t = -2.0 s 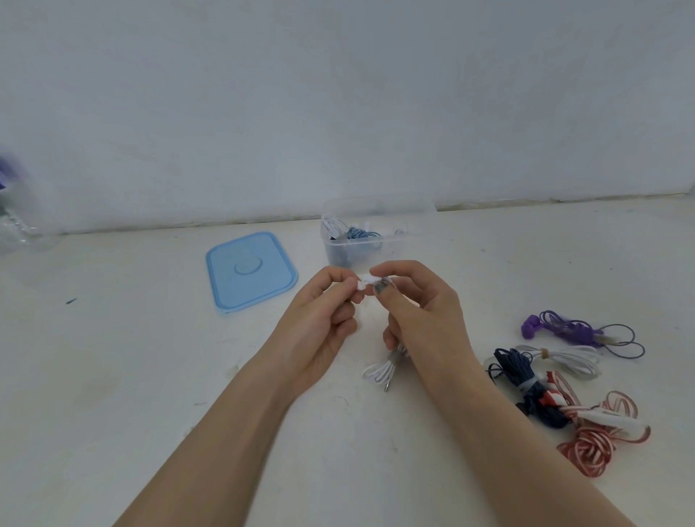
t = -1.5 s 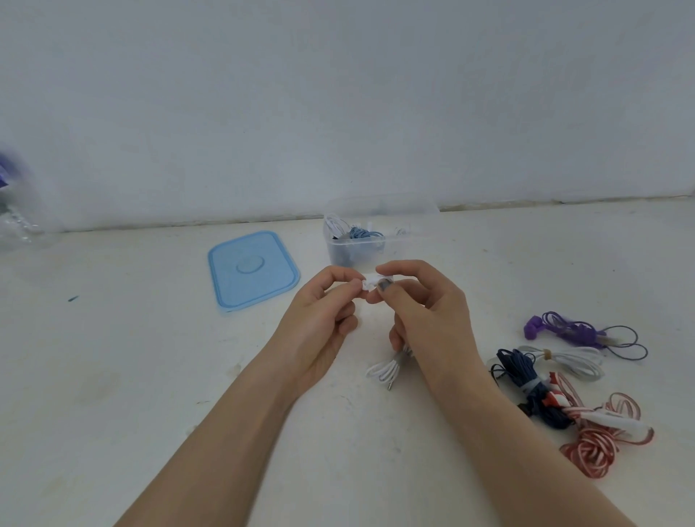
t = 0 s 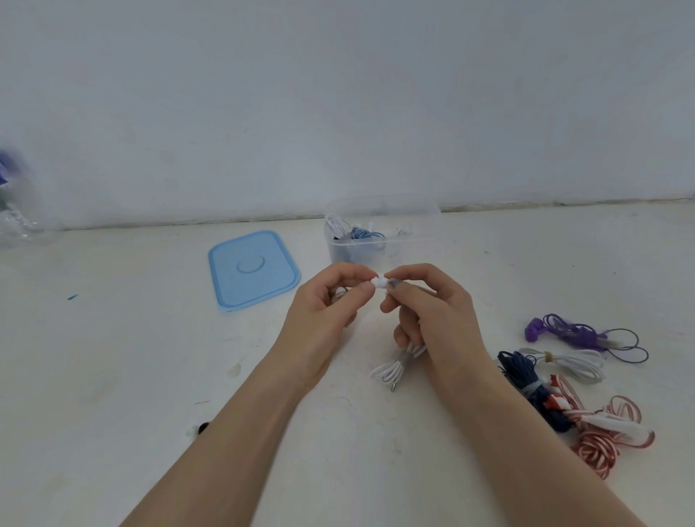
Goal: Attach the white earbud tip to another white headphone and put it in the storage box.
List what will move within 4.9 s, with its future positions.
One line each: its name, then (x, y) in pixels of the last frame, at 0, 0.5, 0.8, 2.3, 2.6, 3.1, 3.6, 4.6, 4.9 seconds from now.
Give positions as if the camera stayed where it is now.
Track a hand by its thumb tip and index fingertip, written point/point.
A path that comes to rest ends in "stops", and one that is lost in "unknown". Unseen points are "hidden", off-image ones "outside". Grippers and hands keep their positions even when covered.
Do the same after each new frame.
white earphones with grey tie: (400, 361) (403, 360) (404, 361) (407, 363) (416, 365) (414, 367) (411, 364) stops
white earbud tip: (378, 283) (378, 284) (377, 287) (378, 288) (383, 285) (390, 280) (390, 296) (390, 330) (389, 329)
white earbud tip: (340, 292) hidden hidden hidden (345, 298) (353, 294) (361, 290) (374, 285) (374, 284)
left hand: (370, 283)/(378, 279) (377, 286)/(384, 283) (372, 289)/(383, 288) (370, 282)/(378, 286) (348, 286)/(367, 279) (355, 285)/(361, 281) (356, 291)/(368, 282) (363, 289)/(373, 282) (364, 292)/(373, 281)
right hand: (388, 284)/(384, 283) (386, 285)/(386, 284) (389, 289)/(387, 290) (386, 289)/(384, 280) (400, 281)/(394, 272) (399, 278)/(382, 281) (395, 284)/(382, 276) (390, 282)/(388, 282) (390, 282)/(389, 282)

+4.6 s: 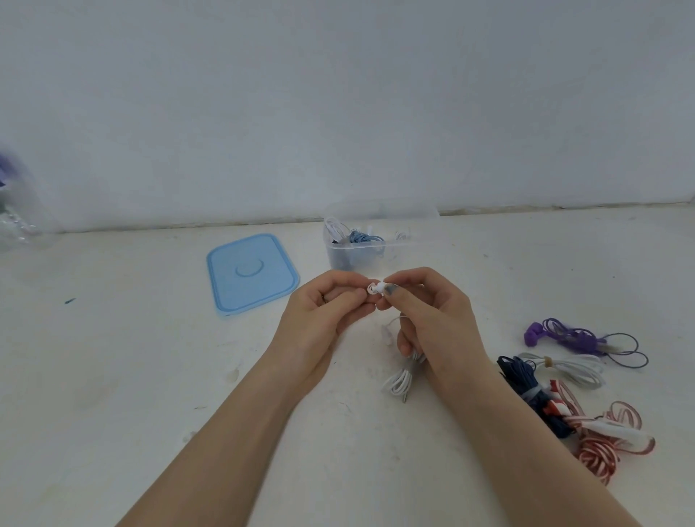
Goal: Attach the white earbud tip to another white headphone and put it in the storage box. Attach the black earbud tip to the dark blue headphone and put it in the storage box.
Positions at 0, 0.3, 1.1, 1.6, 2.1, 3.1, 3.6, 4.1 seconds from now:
white earphones with grey tie: (407, 369) (407, 369) (410, 367) (406, 365) (399, 348) (392, 288) (388, 260) (388, 260)
white earbud tip: (389, 335) (388, 334) (387, 332) (387, 330) (390, 316) hidden hidden hidden
dark blue earphones: (530, 391) (530, 391) (530, 391) (530, 391) (530, 391) (530, 391) (596, 470) (569, 473)
left hand: (361, 294)/(372, 286) (363, 296)/(372, 285) (371, 295)/(375, 284) (371, 292)/(376, 284) (369, 289)/(375, 286) (385, 234)/(368, 228) (378, 348)/(364, 326) (301, 385)/(310, 330)
right hand: (388, 287)/(386, 287) (389, 287)/(387, 287) (391, 290)/(396, 294) (389, 291)/(389, 293) (390, 284)/(389, 287) (402, 198)/(389, 192) (522, 407)/(527, 383) (512, 399)/(501, 374)

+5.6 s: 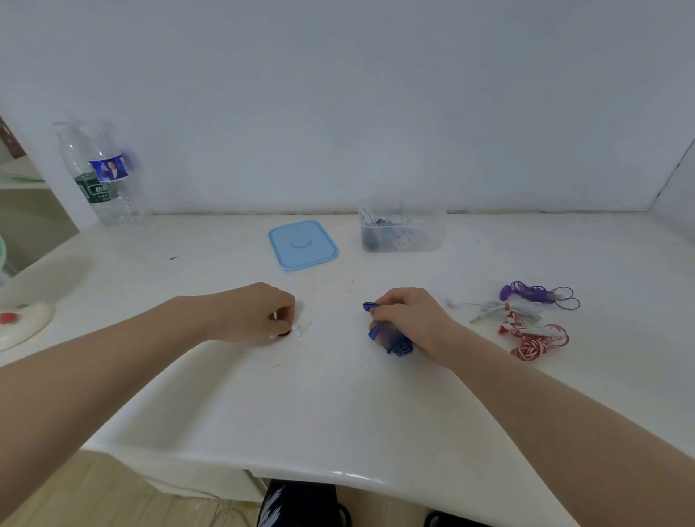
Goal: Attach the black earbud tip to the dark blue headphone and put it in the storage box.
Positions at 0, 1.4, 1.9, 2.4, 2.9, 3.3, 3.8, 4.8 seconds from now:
dark blue earphones: (393, 337) (425, 312) (439, 296) (434, 296) (436, 291) (436, 292) (431, 295) (441, 290)
black earbud tip: (283, 331) hidden hidden hidden (402, 270) (401, 270) (403, 269) (409, 267)
left hand: (285, 323)/(280, 328) (386, 286)/(387, 289) (390, 274)/(402, 272) (396, 270)/(404, 268) (396, 277)/(398, 268) (396, 277)/(399, 266) (398, 276)/(401, 267) (406, 270)/(403, 263)
right hand: (376, 314)/(375, 317) (412, 290)/(394, 280) (414, 275)/(410, 273) (410, 264)/(409, 268) (417, 270)/(420, 274) (422, 271)/(411, 267) (416, 266)/(413, 269) (414, 269)/(414, 278)

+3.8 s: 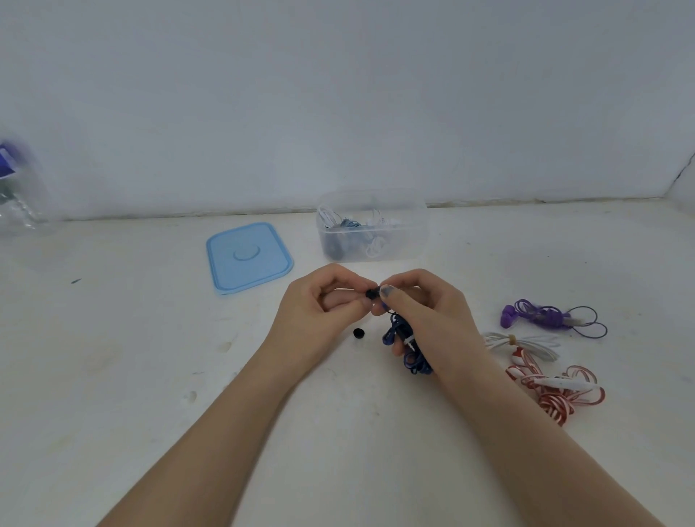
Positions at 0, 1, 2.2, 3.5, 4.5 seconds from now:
dark blue earphones: (408, 342) (423, 337) (421, 329) (415, 333) (406, 337)
black earbud tip: (371, 293) (376, 296) (385, 280) (381, 291) hidden
black earbud tip: (358, 332) (358, 332) (358, 332) (360, 331) (361, 307)
left hand: (365, 304)/(367, 293) (372, 300)/(369, 289) (374, 304)/(376, 295) (355, 333)/(369, 330) (369, 312)/(359, 305)
right hand: (388, 289)/(385, 294) (386, 295)/(386, 308) (395, 284)/(389, 291) (392, 289)/(379, 285) (378, 299)/(378, 301)

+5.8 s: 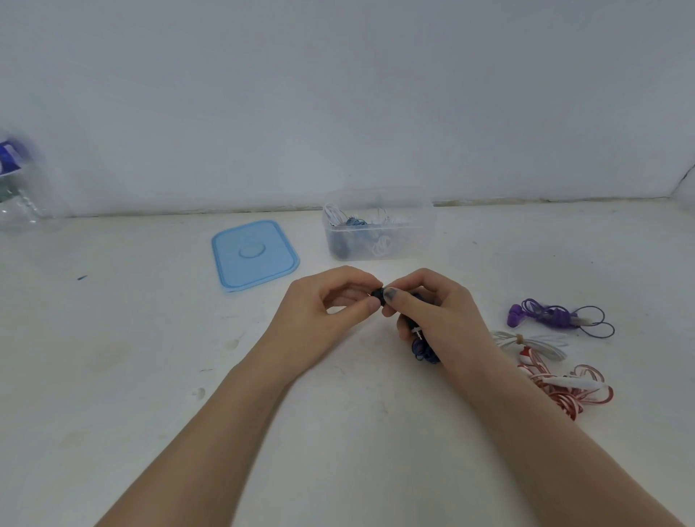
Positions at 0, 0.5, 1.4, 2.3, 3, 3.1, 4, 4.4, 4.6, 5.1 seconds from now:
dark blue earphones: (420, 337) (422, 336) (424, 336) (431, 334) (424, 336) (426, 336) (434, 331) (425, 328) (418, 325) (399, 314)
black earbud tip: (377, 294) (379, 294) (379, 295) (386, 289) (384, 294) (383, 294) (387, 297) (376, 288) (371, 286) (357, 268)
left hand: (371, 302)/(379, 291) (373, 296)/(377, 292) (375, 296)/(373, 290) (376, 290)/(380, 294) (379, 295)/(375, 298) (382, 296)/(376, 299) (391, 304)/(385, 298) (379, 294)/(377, 290) (373, 293)/(378, 281) (361, 273)/(361, 273)
right hand: (389, 291)/(391, 300) (388, 291)/(392, 302) (387, 292)/(390, 306) (395, 285)/(397, 302) (393, 287)/(392, 310) (393, 285)/(392, 309) (397, 282)/(402, 304) (394, 274)/(383, 294) (389, 279)/(379, 290) (378, 293)/(373, 284)

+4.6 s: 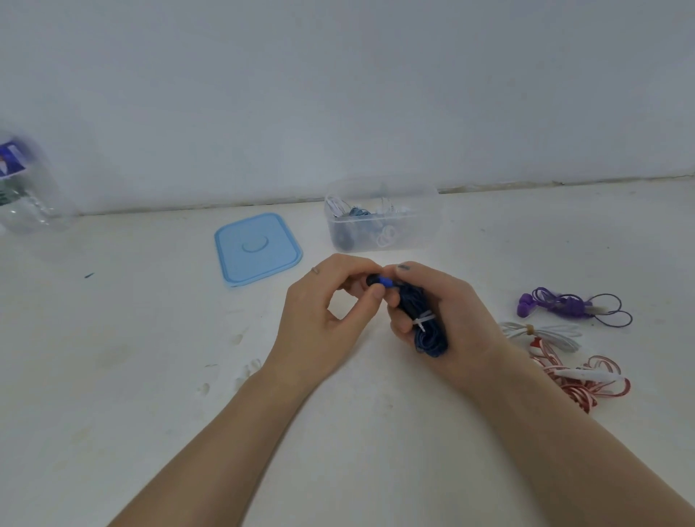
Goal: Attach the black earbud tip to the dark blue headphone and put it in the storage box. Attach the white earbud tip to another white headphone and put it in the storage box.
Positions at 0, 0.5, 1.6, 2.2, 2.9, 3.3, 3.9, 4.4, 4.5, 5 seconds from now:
dark blue earphones: (421, 318) (403, 308) (383, 210) stops
black earbud tip: (372, 279) (358, 261) hidden hidden hidden hidden hidden hidden hidden hidden
white earphones with tan tie: (542, 334) (542, 334) (542, 334) (558, 353) (471, 307) (409, 301) (382, 359) (366, 375) (361, 383) (358, 391)
purple earphones: (568, 305) (568, 305) (568, 305) (570, 331) (479, 349) stops
left hand: (375, 286)/(379, 274) (362, 266)/(361, 266) (411, 251)/(408, 261) (428, 347)/(422, 306) (397, 341)/(390, 289) (369, 316)/(379, 318) (321, 288)/(313, 301) (219, 335)/(226, 339) (195, 367)/(207, 360) (201, 393)/(195, 393)
right hand: (391, 272)/(381, 283) (380, 287)/(375, 277) (485, 274)/(485, 268) (503, 332)/(484, 313) (410, 301)/(402, 292) (352, 255)/(371, 244) (326, 294)/(321, 294) (320, 324)/(304, 317) (311, 337)/(304, 329) (310, 339)/(298, 339)

